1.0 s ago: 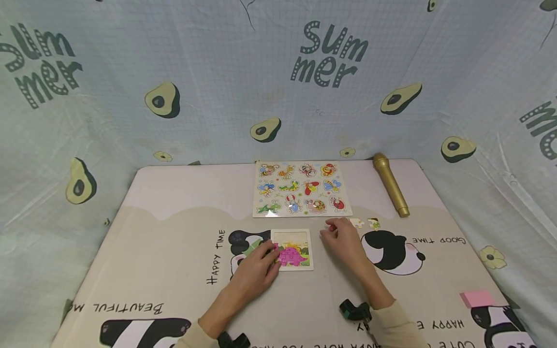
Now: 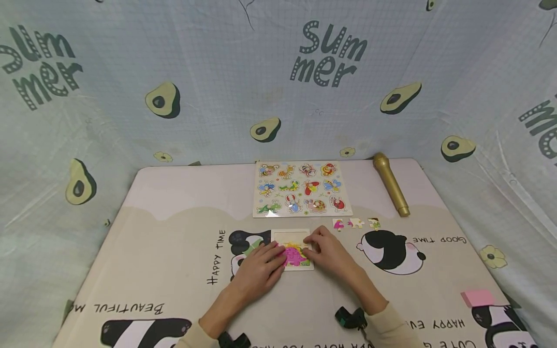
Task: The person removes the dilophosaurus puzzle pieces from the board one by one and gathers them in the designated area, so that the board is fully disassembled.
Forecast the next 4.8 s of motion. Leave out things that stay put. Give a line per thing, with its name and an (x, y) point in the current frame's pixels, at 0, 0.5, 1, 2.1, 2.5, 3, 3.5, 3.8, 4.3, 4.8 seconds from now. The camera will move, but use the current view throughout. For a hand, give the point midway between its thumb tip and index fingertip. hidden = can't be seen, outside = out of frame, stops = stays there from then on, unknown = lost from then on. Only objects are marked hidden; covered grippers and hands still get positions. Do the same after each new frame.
yellow and green puzzle piece: (301, 247) (301, 247) (301, 247) (303, 247) (303, 249) (303, 249) (303, 247) (304, 243) (313, 244) (330, 239)
left hand: (282, 261) (282, 261) (285, 262) (295, 269) (300, 272) (300, 273) (301, 274) (299, 273) (295, 267) (292, 266)
right hand: (300, 248) (301, 248) (301, 248) (301, 245) (301, 246) (302, 244) (302, 243) (304, 240) (314, 238) (332, 237)

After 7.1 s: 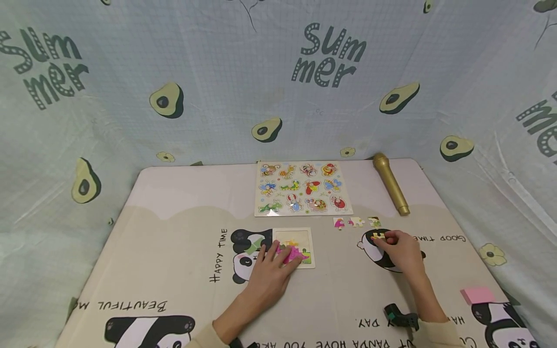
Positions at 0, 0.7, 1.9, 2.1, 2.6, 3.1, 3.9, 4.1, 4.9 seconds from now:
right hand: (378, 240) (377, 240) (335, 219) (320, 222) (298, 233) (290, 245) stops

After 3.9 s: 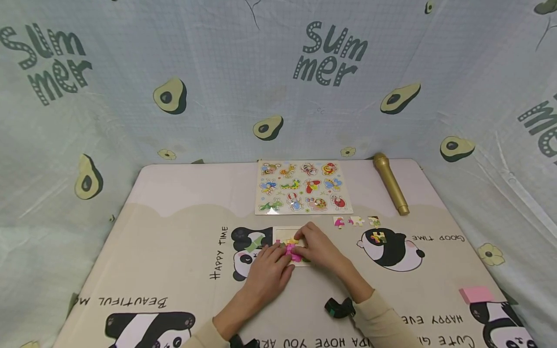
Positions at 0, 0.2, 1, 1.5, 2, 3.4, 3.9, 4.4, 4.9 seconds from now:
pink and yellow puzzle piece: (292, 245) (292, 245) (293, 244) (295, 240) (310, 235) (357, 236) stops
right hand: (291, 245) (291, 243) (289, 243) (293, 238) (310, 233) (360, 234) (362, 236) (357, 240) (356, 240)

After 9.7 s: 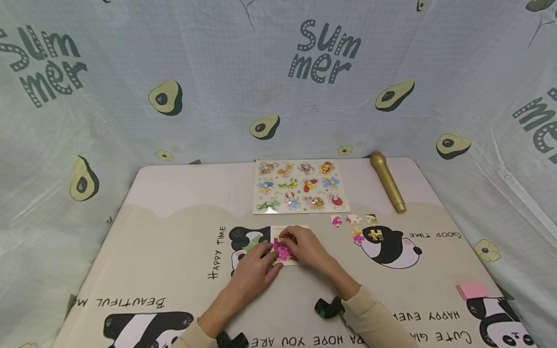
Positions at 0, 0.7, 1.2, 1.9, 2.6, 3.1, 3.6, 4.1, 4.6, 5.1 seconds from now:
pink and green edge puzzle piece: (278, 243) (279, 242) (287, 236) (314, 230) (339, 230) (338, 235) stops
right hand: (277, 239) (278, 238) (287, 233) (316, 226) (341, 224) (340, 230) (337, 232) (337, 236) (332, 230) (313, 237)

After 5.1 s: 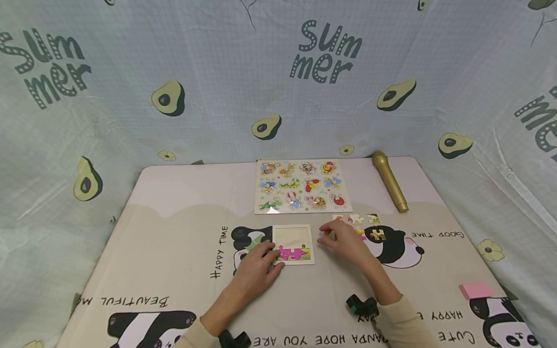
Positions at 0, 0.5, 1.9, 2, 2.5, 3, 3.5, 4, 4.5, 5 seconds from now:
green and pink corner puzzle piece: (305, 254) (305, 254) (305, 254) (305, 254) (305, 251) (307, 249) (319, 246) (337, 244) (356, 244) (374, 249)
right hand: (315, 236) (302, 253) (302, 254) (302, 254) (301, 250) (304, 251) (318, 249) (337, 246) (357, 244) (375, 248)

